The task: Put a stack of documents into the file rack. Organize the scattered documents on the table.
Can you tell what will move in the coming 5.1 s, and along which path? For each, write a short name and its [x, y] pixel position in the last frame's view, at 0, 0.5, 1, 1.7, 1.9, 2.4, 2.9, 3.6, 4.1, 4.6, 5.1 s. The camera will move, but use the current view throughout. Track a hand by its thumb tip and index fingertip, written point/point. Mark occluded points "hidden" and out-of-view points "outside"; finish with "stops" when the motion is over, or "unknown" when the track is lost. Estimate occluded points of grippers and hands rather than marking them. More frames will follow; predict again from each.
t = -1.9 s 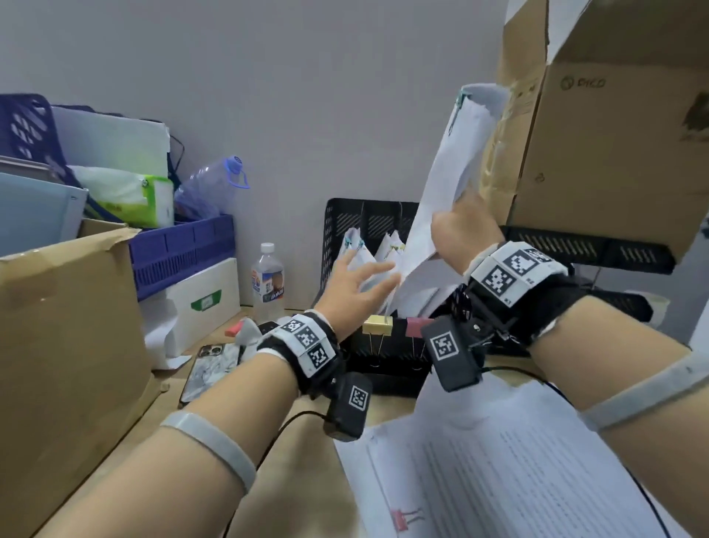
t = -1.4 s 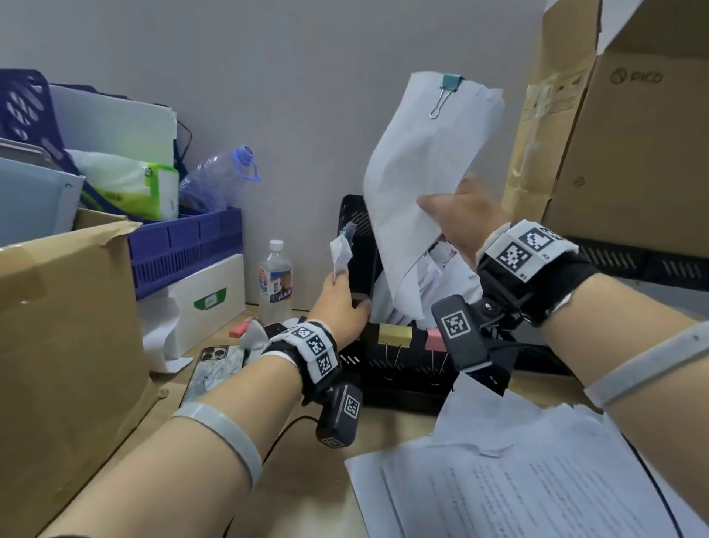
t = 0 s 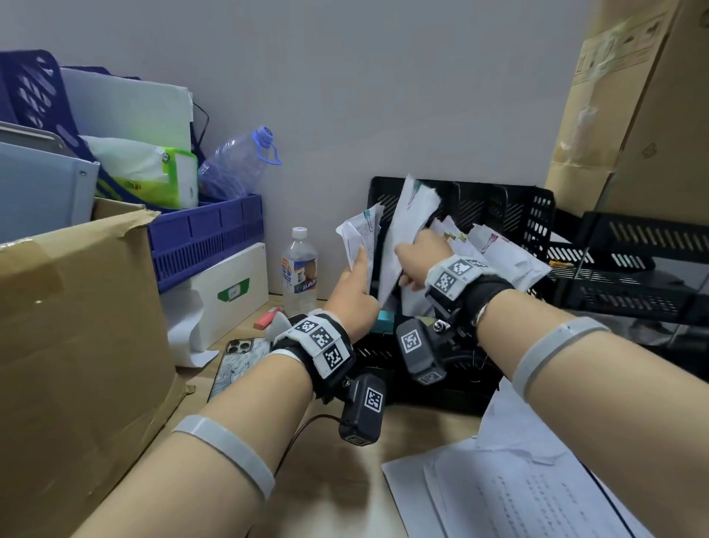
document stack with teal clip: [404, 233] [409, 264] stops
document stack with pink clip: [526, 497] [526, 497] outside [541, 463] [536, 453] [553, 418] [631, 323] [573, 220] [495, 228] [504, 235] [501, 268]
left hand: [365, 298]/[361, 243] [389, 313]/[406, 291] [465, 492]/[457, 481] [467, 437]/[471, 418] [470, 426]/[476, 414] [506, 399]/[510, 397] [626, 324]/[629, 320] [483, 298]/[475, 264] [469, 289]/[465, 284] [477, 292]/[473, 253] [485, 312]/[497, 304]
right hand: [405, 251]/[402, 256] [437, 354]/[438, 371] [524, 460]/[506, 442] [596, 410]/[587, 421] [596, 407]/[588, 419] [612, 384]/[627, 365] [584, 351]/[609, 294] [595, 208]/[580, 194] [507, 235]/[498, 247] [492, 276]/[490, 291] [509, 305]/[494, 315]

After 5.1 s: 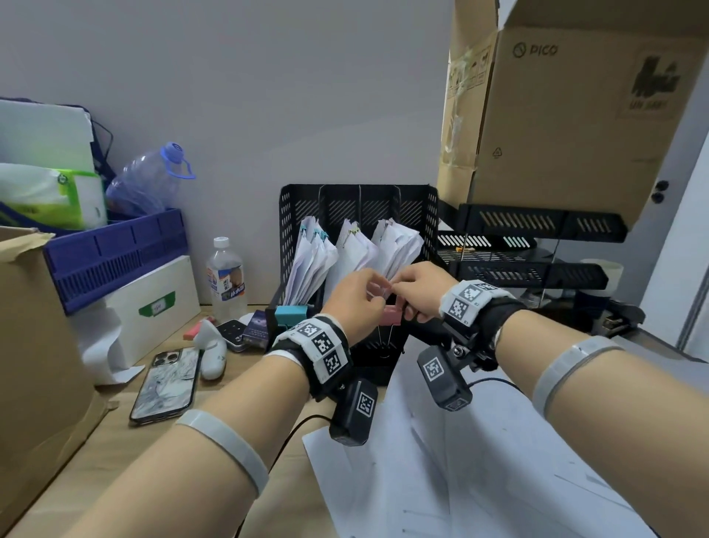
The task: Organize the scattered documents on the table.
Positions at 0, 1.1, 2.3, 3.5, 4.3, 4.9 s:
stack of loose white sheets: hidden [667, 431] [611, 350] [626, 351] [641, 464] [576, 377]
left hand: [378, 295]/[389, 287] [548, 431]/[509, 385] [538, 394]/[545, 373] [612, 334]/[558, 302] [586, 446]/[536, 407] [511, 383]/[518, 361]
right hand: [398, 287]/[388, 297] outside outside outside outside outside

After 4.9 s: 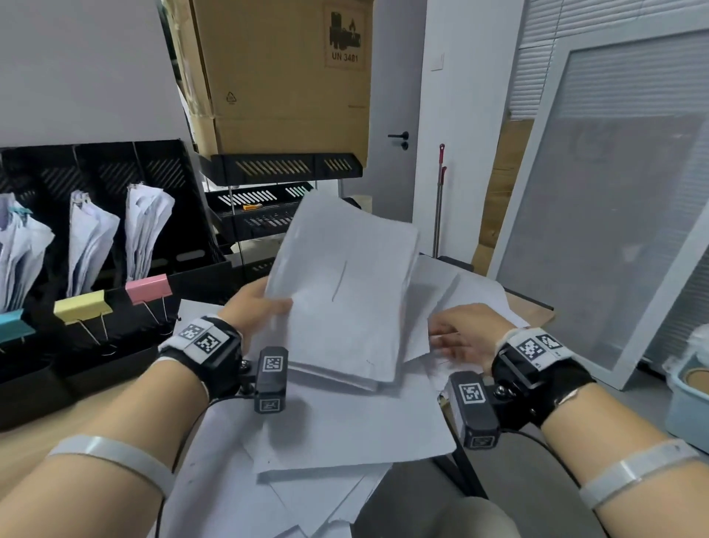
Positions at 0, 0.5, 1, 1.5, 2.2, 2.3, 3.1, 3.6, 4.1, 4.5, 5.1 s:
stack of loose white sheets: [341, 288] [345, 300] [366, 311] [387, 287] [352, 351] [351, 350] [347, 354] [294, 295] [250, 220] [276, 234] [286, 231]
left hand: [287, 310]/[291, 290] [288, 308]/[292, 304] [319, 314]/[320, 314] [300, 310]/[295, 314] [308, 329]/[299, 328] [306, 331]/[298, 328] [310, 348]/[295, 341] [243, 280]/[249, 267] [194, 221]/[193, 204] [221, 253]/[217, 234] [224, 237]/[220, 220]
right hand: [435, 334]/[433, 333] [425, 322]/[429, 329] [405, 311]/[414, 329] [439, 302]/[436, 303] [403, 337]/[422, 339] [405, 340]/[422, 342] [410, 342]/[413, 335] [401, 337]/[404, 339] [335, 269]/[354, 256] [351, 233]/[392, 222] [393, 233]/[402, 217]

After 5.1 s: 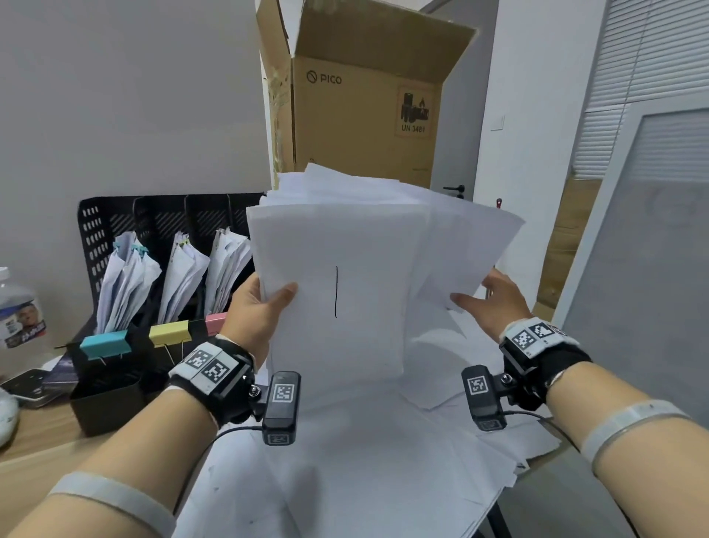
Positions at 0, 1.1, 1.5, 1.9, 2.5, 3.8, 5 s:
stack of loose white sheets: [349, 283] [301, 275] [356, 341] [387, 382] [369, 383] [395, 386] [393, 261]
left hand: [295, 285]/[293, 269] [260, 275]/[258, 271] [323, 335]/[320, 331] [336, 335]/[339, 364] [315, 376]/[312, 371] [339, 371]/[334, 387] [358, 283]/[338, 268]
right hand: [451, 294]/[461, 278] [510, 283]/[518, 300] [530, 300]/[533, 320] [437, 366]/[439, 386] [423, 377]/[415, 412] [440, 349]/[442, 356] [436, 280]/[455, 274]

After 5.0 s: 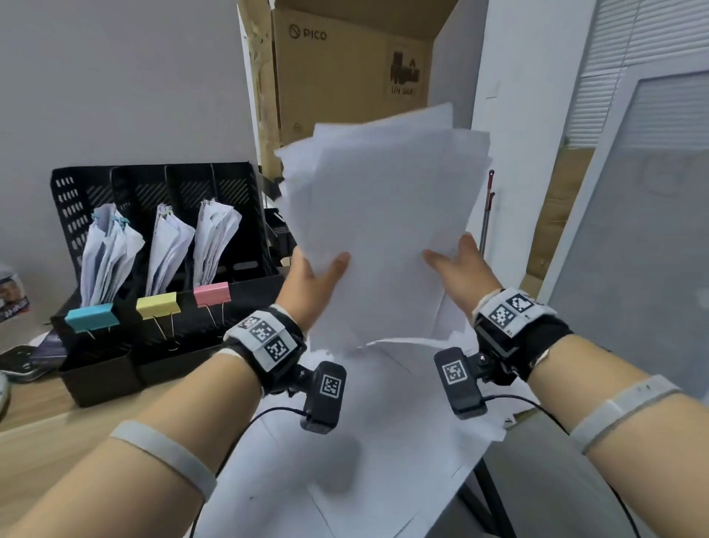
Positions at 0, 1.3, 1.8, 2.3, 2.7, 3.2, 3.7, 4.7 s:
stack of loose white sheets: [382, 227] [443, 237] [445, 318] [438, 321] [425, 247] [361, 416] [320, 428] [305, 454]
left hand: [347, 250]/[327, 236] [367, 301]/[352, 293] [364, 340]/[373, 331] [345, 339]/[353, 328] [294, 354]/[294, 360] [276, 389]/[269, 410] [227, 412]/[209, 410] [250, 426]/[244, 404]
right hand: [426, 246]/[445, 240] [474, 269]/[474, 270] [473, 323]/[484, 320] [475, 326]/[485, 327] [454, 268]/[458, 273] [411, 392]/[422, 385] [411, 392]/[405, 383] [377, 416]/[384, 403]

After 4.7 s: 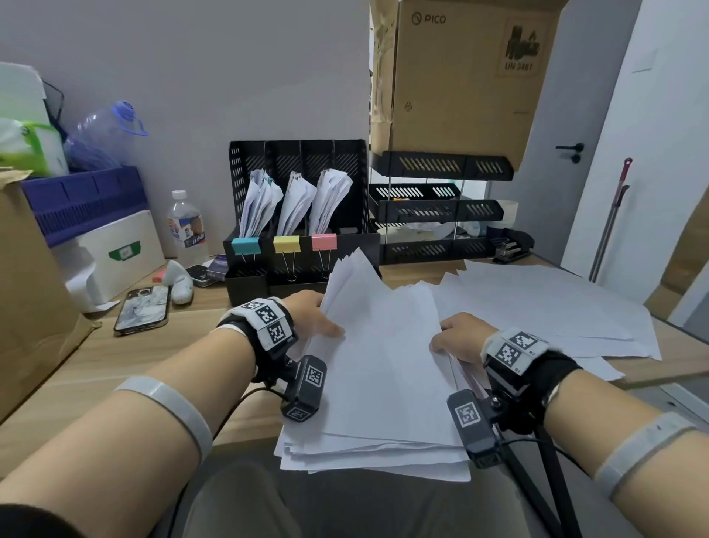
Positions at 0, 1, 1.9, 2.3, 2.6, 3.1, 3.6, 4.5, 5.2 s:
stack of loose white sheets: [382, 366] [317, 223] [448, 183] [517, 201] [546, 259] [532, 302] [481, 301] [482, 263] [487, 216]
left hand: [344, 335]/[340, 322] [283, 229]/[262, 231] [397, 193]/[393, 180] [482, 233]/[482, 235] [494, 276]/[485, 278] [507, 288]/[489, 298] [444, 279]/[426, 286] [446, 265]/[448, 254] [451, 226]/[451, 218]
right hand: [446, 352]/[453, 340] [359, 254]/[362, 251] [456, 234]/[455, 232] [570, 211]/[576, 211] [606, 252]/[611, 254] [573, 298]/[584, 289] [571, 302]/[577, 311] [539, 277]/[543, 258] [510, 245]/[532, 226]

